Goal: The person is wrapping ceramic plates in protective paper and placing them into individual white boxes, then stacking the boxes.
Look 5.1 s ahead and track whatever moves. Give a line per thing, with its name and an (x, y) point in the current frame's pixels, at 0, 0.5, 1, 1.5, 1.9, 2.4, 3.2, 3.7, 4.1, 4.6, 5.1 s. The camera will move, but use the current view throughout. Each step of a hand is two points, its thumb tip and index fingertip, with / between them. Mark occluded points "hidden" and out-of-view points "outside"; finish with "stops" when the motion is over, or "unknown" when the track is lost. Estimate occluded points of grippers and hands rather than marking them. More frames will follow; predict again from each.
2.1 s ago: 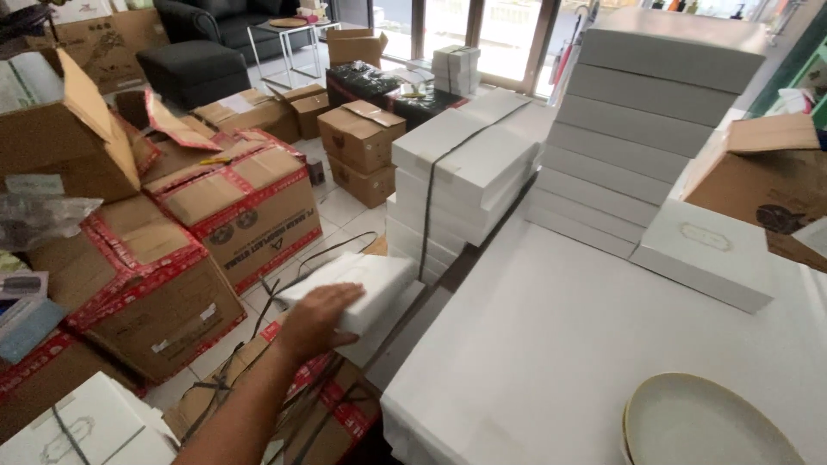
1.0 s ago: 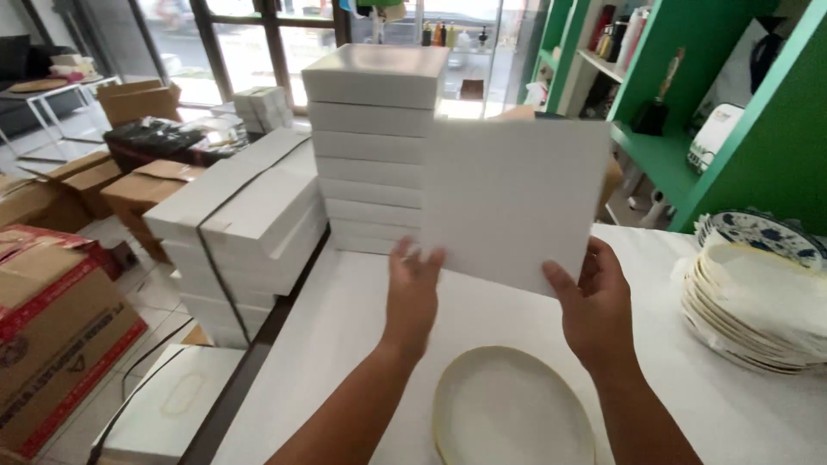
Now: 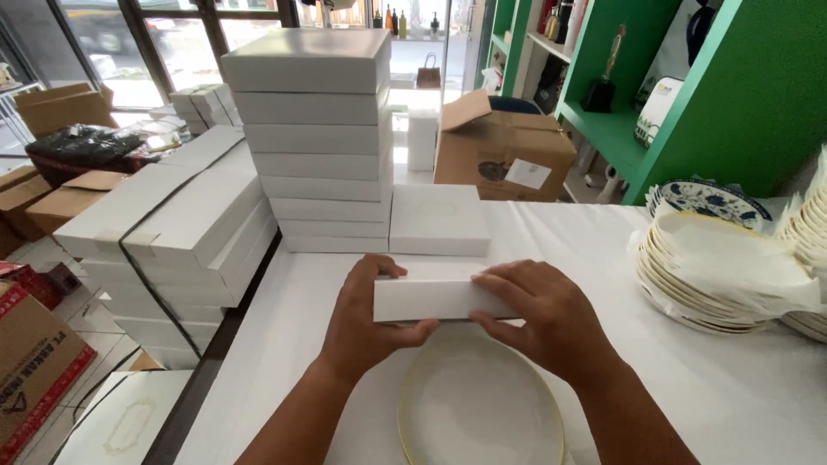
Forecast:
white box with gold emblem: (442, 298) (444, 300) (446, 301) (451, 295) (460, 299) (454, 290) (449, 281) (448, 271) (463, 287) (481, 288) (486, 284)
left hand: (437, 324)/(394, 278) (440, 334)/(401, 282) (437, 332)/(404, 283) (443, 330)/(422, 288) (406, 279)/(413, 296) (389, 266)/(407, 286) (373, 262)/(386, 296) (373, 284)/(368, 248) (370, 278)/(376, 273) (426, 317)/(397, 310) (431, 328)/(457, 293)
right hand: (476, 316)/(471, 285) (469, 323)/(462, 289) (470, 326)/(464, 293) (478, 317)/(467, 300) (503, 295)/(515, 264) (477, 298)/(538, 231) (501, 279)/(499, 259) (536, 253)/(517, 267) (557, 248)/(535, 263) (560, 258)/(577, 280) (563, 264)/(565, 231)

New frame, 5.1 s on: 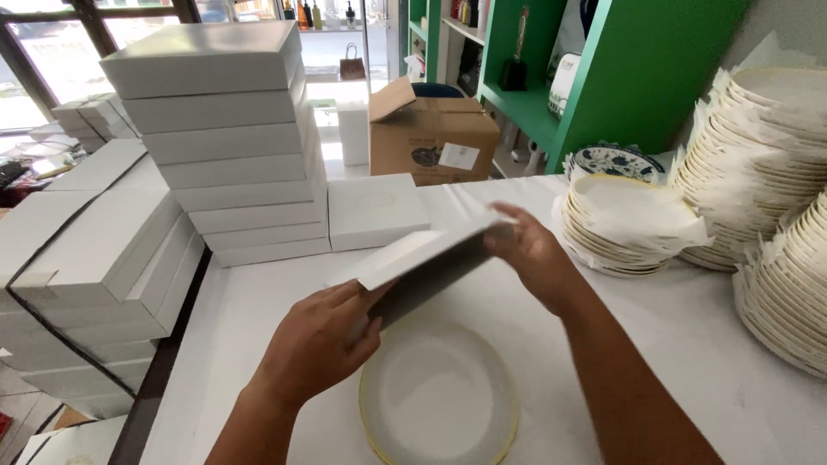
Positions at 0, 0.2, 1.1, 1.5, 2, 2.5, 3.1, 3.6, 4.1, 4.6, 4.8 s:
white box with gold emblem: (420, 269) (411, 247) (425, 265) (423, 278) (436, 287) (478, 312) (491, 347) (487, 350) (445, 347) (390, 307) (403, 297)
white plate with yellow rim: (438, 393) (438, 393) (461, 392) (463, 393) (566, 388) (562, 374) hidden hidden hidden (388, 277) (398, 264)
left hand: (372, 321)/(392, 282) (376, 311)/(385, 270) (388, 317)/(399, 280) (390, 332)/(408, 304) (409, 359)/(422, 329) (463, 415)/(468, 385) (402, 308)/(390, 284) (413, 334)/(420, 297) (374, 330)/(403, 319) (333, 310)/(346, 270) (305, 322)/(280, 266)
right hand: (488, 238)/(488, 206) (528, 335)/(564, 365) (525, 381)/(527, 402) (531, 389)/(518, 381) (633, 392)/(622, 383) (618, 360)/(615, 374) (592, 358)/(576, 360) (562, 350)/(541, 347) (507, 313)/(542, 228) (416, 320)/(439, 295) (430, 304)/(442, 286)

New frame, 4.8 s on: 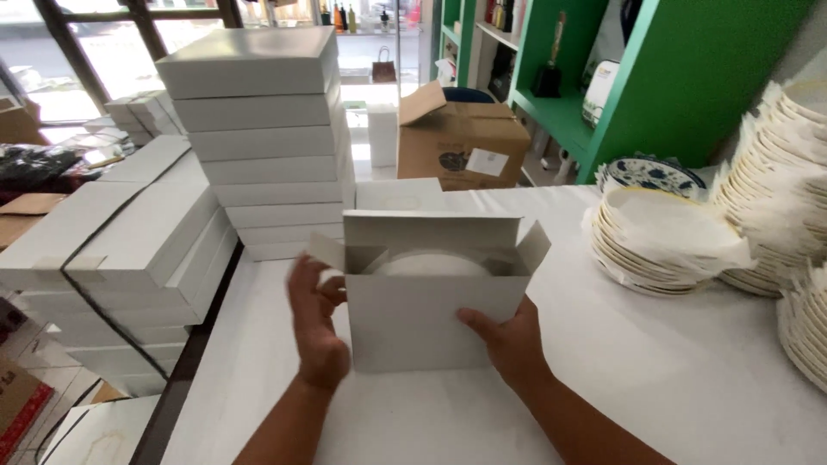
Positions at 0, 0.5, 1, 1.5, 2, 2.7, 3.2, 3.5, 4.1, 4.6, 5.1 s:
white box with gold emblem: (433, 300) (428, 307) (434, 317) (438, 322) (434, 320) (435, 322) (436, 320) (437, 321) (427, 319) (444, 327) (458, 354)
white plate with yellow rim: (432, 267) (433, 287) (435, 309) (437, 325) hidden hidden hidden hidden hidden hidden hidden
left hand: (338, 318)/(317, 262) (357, 323)/(365, 278) (353, 329)/(341, 274) (351, 311)/(349, 308) (330, 304)/(340, 306) (354, 343)/(352, 316) (400, 334)/(377, 311) (406, 325)/(393, 315) (405, 314)/(402, 315) (409, 349)/(401, 342) (434, 429)/(441, 420)
right hand: (460, 308)/(472, 291) (477, 317)/(505, 270) (527, 307)/(541, 247) (532, 300)/(535, 294) (530, 299)/(518, 278) (531, 302)/(517, 284) (486, 309)/(491, 292) (484, 312)/(486, 300) (436, 315)/(435, 319) (576, 311)/(570, 284) (528, 353)/(492, 351)

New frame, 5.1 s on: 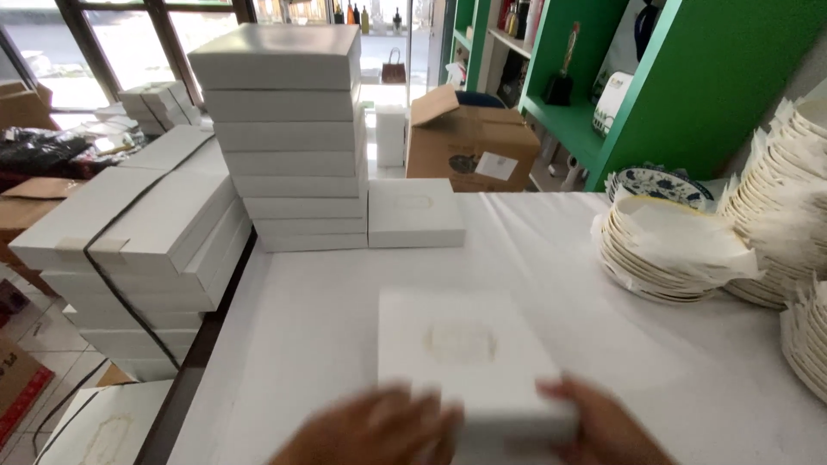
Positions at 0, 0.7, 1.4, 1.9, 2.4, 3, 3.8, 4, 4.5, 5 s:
white box with gold emblem: (468, 362) (413, 198) stops
thin white wrapping paper sheet: hidden hidden hidden hidden hidden hidden (674, 246) (670, 242) (672, 243) (659, 237)
left hand: (446, 436)/(454, 427) (393, 358)/(399, 332) (390, 354)/(395, 336) (390, 356)/(395, 337) (390, 356)/(396, 338) (304, 302)/(306, 308) (277, 338)/(283, 334) stops
right hand: (537, 365)/(500, 360) (455, 198)/(453, 201) (428, 228)/(452, 196) (435, 228)/(453, 198) (434, 229)/(455, 196) (418, 380)/(429, 360) (638, 224)/(671, 209) (618, 210)/(636, 222) (613, 228)/(634, 231) (651, 227)/(666, 242)

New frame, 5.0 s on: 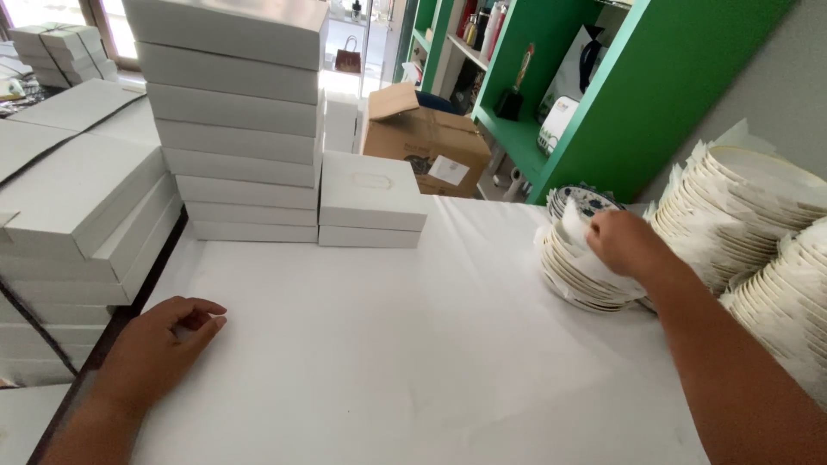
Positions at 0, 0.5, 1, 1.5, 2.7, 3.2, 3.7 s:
white plate with yellow rim: (597, 243) (601, 245) (624, 215) (516, 249) (397, 396) stops
thin white wrapping paper sheet: (594, 243) (603, 244) (632, 204) (523, 245) (406, 394) (648, 344) (640, 333)
left hand: (216, 323)/(223, 317) (216, 322)/(222, 318) (214, 322)/(222, 318) (221, 323)/(225, 321) (216, 320)/(221, 320) (216, 320)/(221, 319) (287, 338)/(263, 353)
right hand: (589, 233)/(600, 248) (565, 241)/(578, 226) (634, 188)/(644, 189) (540, 300)/(547, 314) (418, 458)/(425, 460) (665, 349)/(660, 349) (584, 349)/(594, 355)

